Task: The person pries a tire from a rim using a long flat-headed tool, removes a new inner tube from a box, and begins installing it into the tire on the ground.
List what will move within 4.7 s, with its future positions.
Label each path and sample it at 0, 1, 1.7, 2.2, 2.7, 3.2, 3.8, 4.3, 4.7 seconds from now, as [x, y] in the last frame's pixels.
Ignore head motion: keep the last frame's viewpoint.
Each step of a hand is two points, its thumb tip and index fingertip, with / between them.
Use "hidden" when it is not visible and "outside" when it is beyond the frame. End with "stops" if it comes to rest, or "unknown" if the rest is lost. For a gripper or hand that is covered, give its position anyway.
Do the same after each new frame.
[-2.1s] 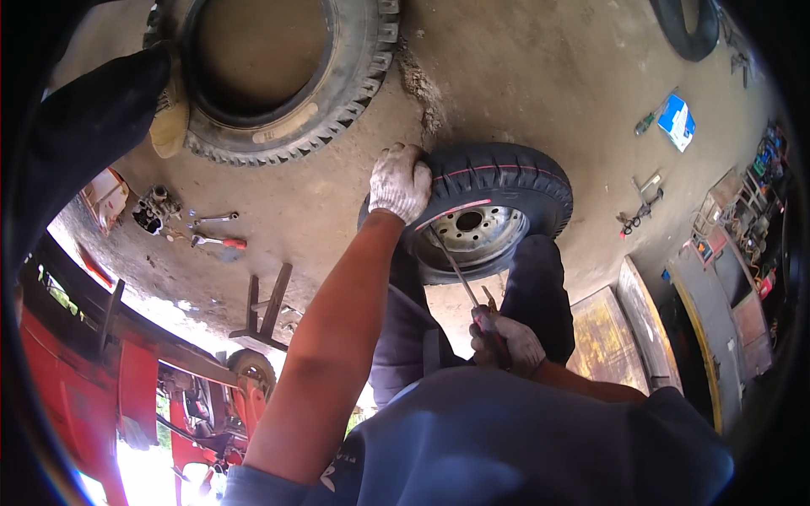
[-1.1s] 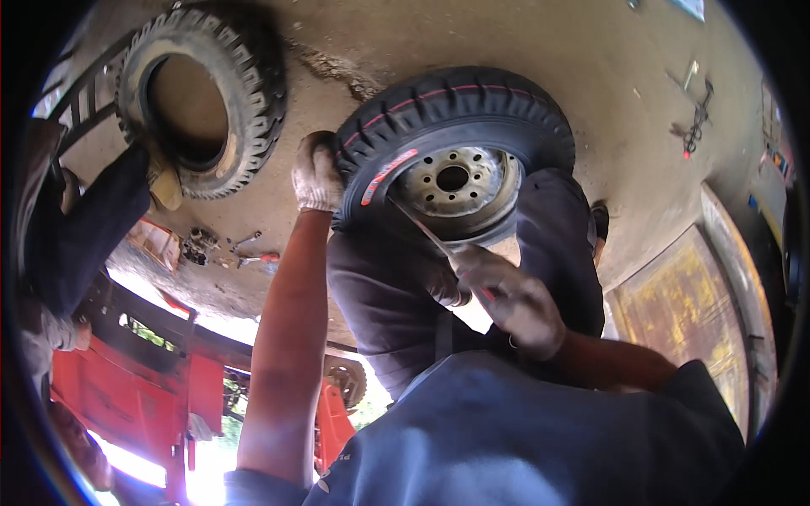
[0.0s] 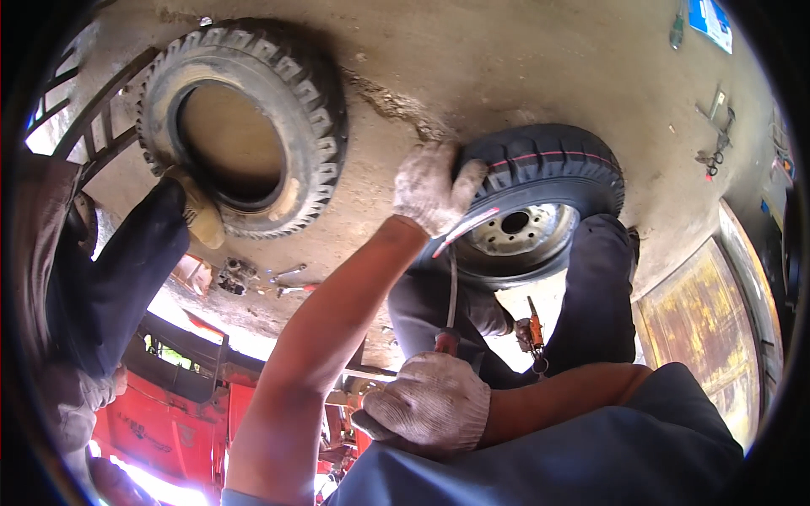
black tire on a steel rim: [515, 215] [511, 206] [513, 205] [523, 224] [524, 228] [519, 224] [513, 194] [513, 191] [514, 200]
long red-handled flat screwdriver: [452, 310] [475, 185] [578, 277] [542, 163] [550, 238] [545, 253] [539, 234] [534, 233] [549, 270]
left hand: [479, 169]/[454, 152] [434, 124]/[428, 114] [400, 109]/[375, 91] [423, 252]/[389, 249] [439, 261]/[409, 252] [499, 242]/[485, 226] [492, 206]/[497, 195] [484, 203]/[492, 196] [477, 205]/[488, 198]
right hand: [386, 419]/[386, 406] [435, 90]/[437, 63] [629, 305]/[631, 293] [592, 181]/[600, 173] [591, 257]/[593, 242] [560, 276]/[560, 267] [557, 253]/[555, 247] [553, 253]/[561, 247] [577, 295]/[574, 277]

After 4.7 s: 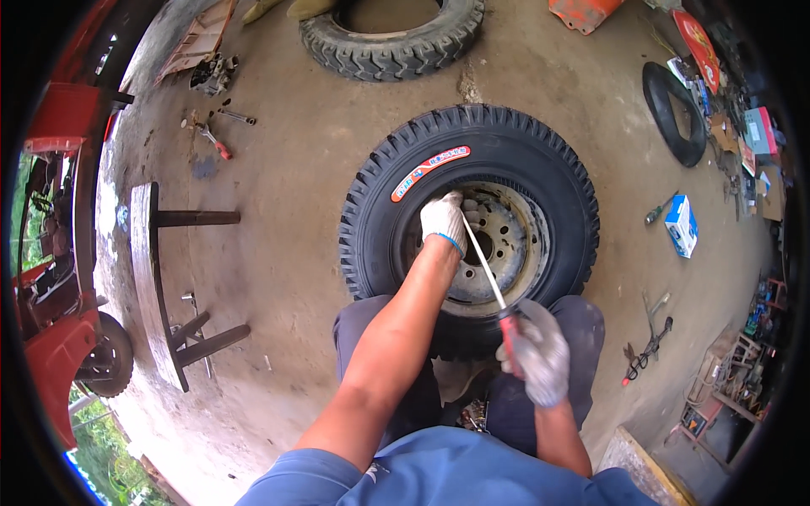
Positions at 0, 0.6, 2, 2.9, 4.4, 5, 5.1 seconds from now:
black tire on a steel rim: [471, 235] [479, 234] [477, 208] [468, 209] [468, 230] [463, 226] [463, 226]
long red-handled flat screwdriver: [490, 278] [514, 252] [471, 7] [502, 134] [475, 270] [476, 262] [476, 263]
left hand: [454, 189]/[465, 195] [439, 85]/[427, 87] [424, 113]/[419, 121] [381, 138]/[380, 120] [472, 192]/[466, 199] [471, 185]/[472, 194] [472, 185]/[471, 195]
right hand: [507, 337]/[511, 313] [559, 312]/[559, 315] [493, 2]/[497, 11] [487, 35]/[489, 51] [471, 330]/[486, 316] [472, 326]/[491, 301] [472, 327]/[492, 302]

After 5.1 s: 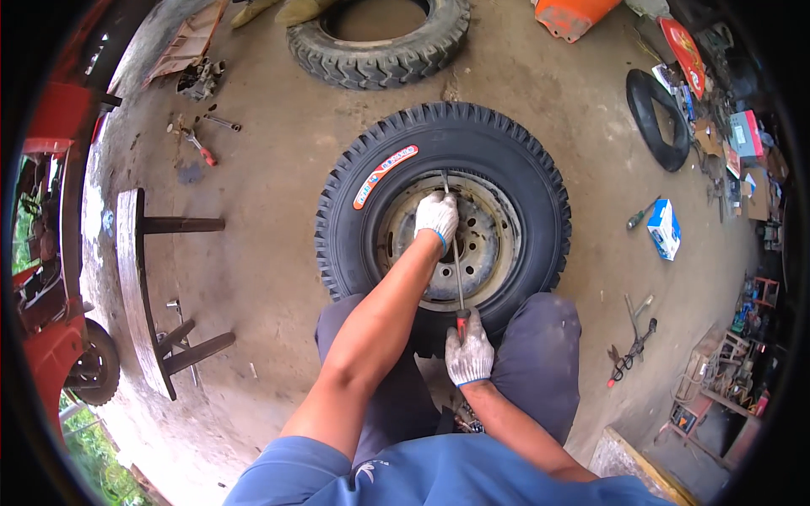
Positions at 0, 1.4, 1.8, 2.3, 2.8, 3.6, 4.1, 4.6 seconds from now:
black tire on a steel rim: [444, 233] [424, 200] [443, 200] [446, 208] [456, 230] [531, 279] [555, 316] [551, 323]
long red-handled flat screwdriver: [457, 268] [466, 109] [471, 65] [585, 222] [610, 409] [615, 283] [609, 295] [609, 295]
left hand: [453, 192]/[453, 202] [403, 99]/[397, 105] [377, 124]/[374, 118] [382, 118]/[375, 117] [369, 104]/[357, 105] [515, 288]/[476, 240] [530, 270]/[488, 241] [534, 269]/[493, 244]
right hand: [455, 331]/[473, 306] [546, 81]/[533, 64] outside [653, 271]/[642, 263] [644, 445]/[638, 439] [614, 303]/[621, 302] [582, 392]/[580, 386] [573, 411]/[572, 404]

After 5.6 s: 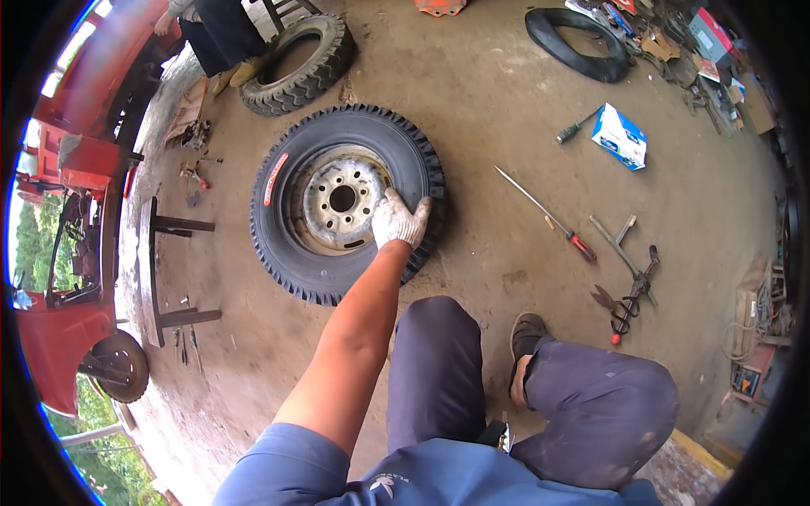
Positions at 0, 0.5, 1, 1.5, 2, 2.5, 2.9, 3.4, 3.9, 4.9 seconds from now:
black tire on a steel rim: [344, 202] [344, 204] [339, 211] [343, 240] [345, 242] [370, 245] [382, 241] [377, 243] [372, 246] [359, 243]
blue and white cardboard box: [619, 137] [619, 137] [619, 137] [619, 137] [619, 137] [619, 137] [618, 136] [608, 133] [601, 146] [414, 291]
left hand: [424, 201]/[388, 193] [426, 207]/[388, 198] [417, 229]/[385, 217] [376, 323]/[361, 277] [401, 311]/[357, 266] [389, 361]/[367, 298] [444, 328]/[400, 274] [472, 301]/[414, 254] [472, 297]/[419, 252] [366, 298]/[379, 289]
right hand: [547, 366]/[548, 357] [555, 365]/[557, 356] [584, 364]/[586, 354] [479, 244]/[455, 227] [381, 244]/[376, 234] [420, 297]/[406, 272] [618, 126]/[627, 134] [626, 146]/[622, 148] [623, 143]/[621, 142] [465, 254]/[455, 248]

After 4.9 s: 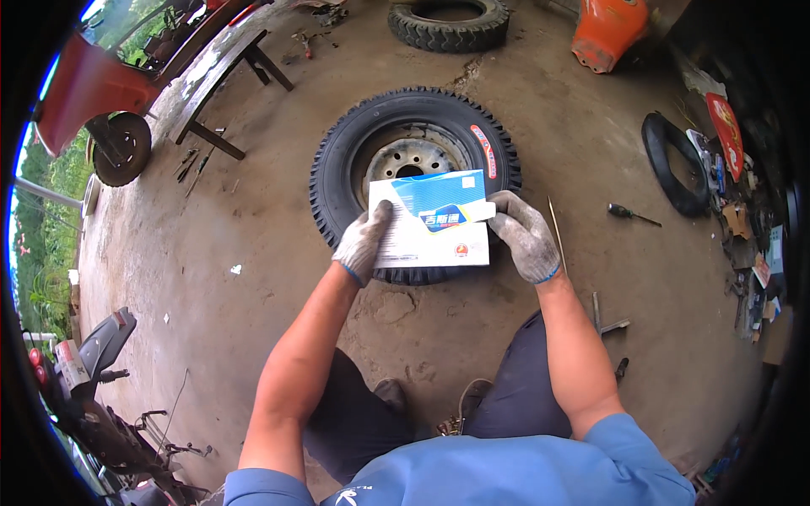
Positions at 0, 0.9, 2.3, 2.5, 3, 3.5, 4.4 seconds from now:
blue and white cardboard box: [429, 220] [418, 206] [417, 222] [421, 230] [453, 198] [474, 241] [452, 221]
left hand: [386, 200]/[397, 209] [349, 183]/[372, 185] [356, 191]/[349, 166] [355, 191]/[357, 173] [387, 206]/[366, 168] [387, 251]/[379, 223] [383, 215]/[381, 207]
right hand: [489, 220]/[484, 210] [497, 202]/[486, 176] [453, 239]/[450, 207] [449, 243]/[445, 214] [480, 210]/[477, 186] [501, 239]/[500, 207] [469, 245]/[470, 220]

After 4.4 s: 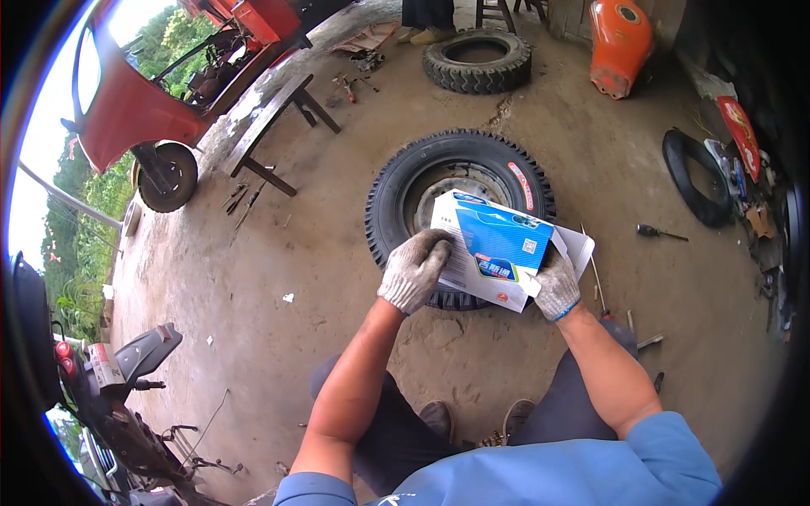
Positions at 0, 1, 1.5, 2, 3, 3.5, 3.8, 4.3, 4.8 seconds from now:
blue and white cardboard box: [496, 250] [466, 272] [445, 280] [337, 223] [606, 241] [746, 286] stops
folded black inner tube: hidden hidden hidden [521, 255] [447, 323] [500, 249] [519, 229] [482, 242] [446, 235]
left hand: [440, 242]/[436, 236] [432, 243]/[427, 240] [409, 236]/[410, 242] [326, 218]/[329, 215] [682, 220]/[679, 207] [458, 160]/[440, 142] [501, 293]/[459, 213] [471, 264]/[454, 228] [403, 231]/[416, 242]
right hand: [514, 267]/[513, 245] [499, 290]/[496, 269] [490, 299]/[485, 292] [542, 254]/[536, 232] [453, 307]/[450, 280] [524, 238]/[530, 215] [560, 222]/[543, 206] [505, 244]/[506, 231] [499, 243]/[499, 223]

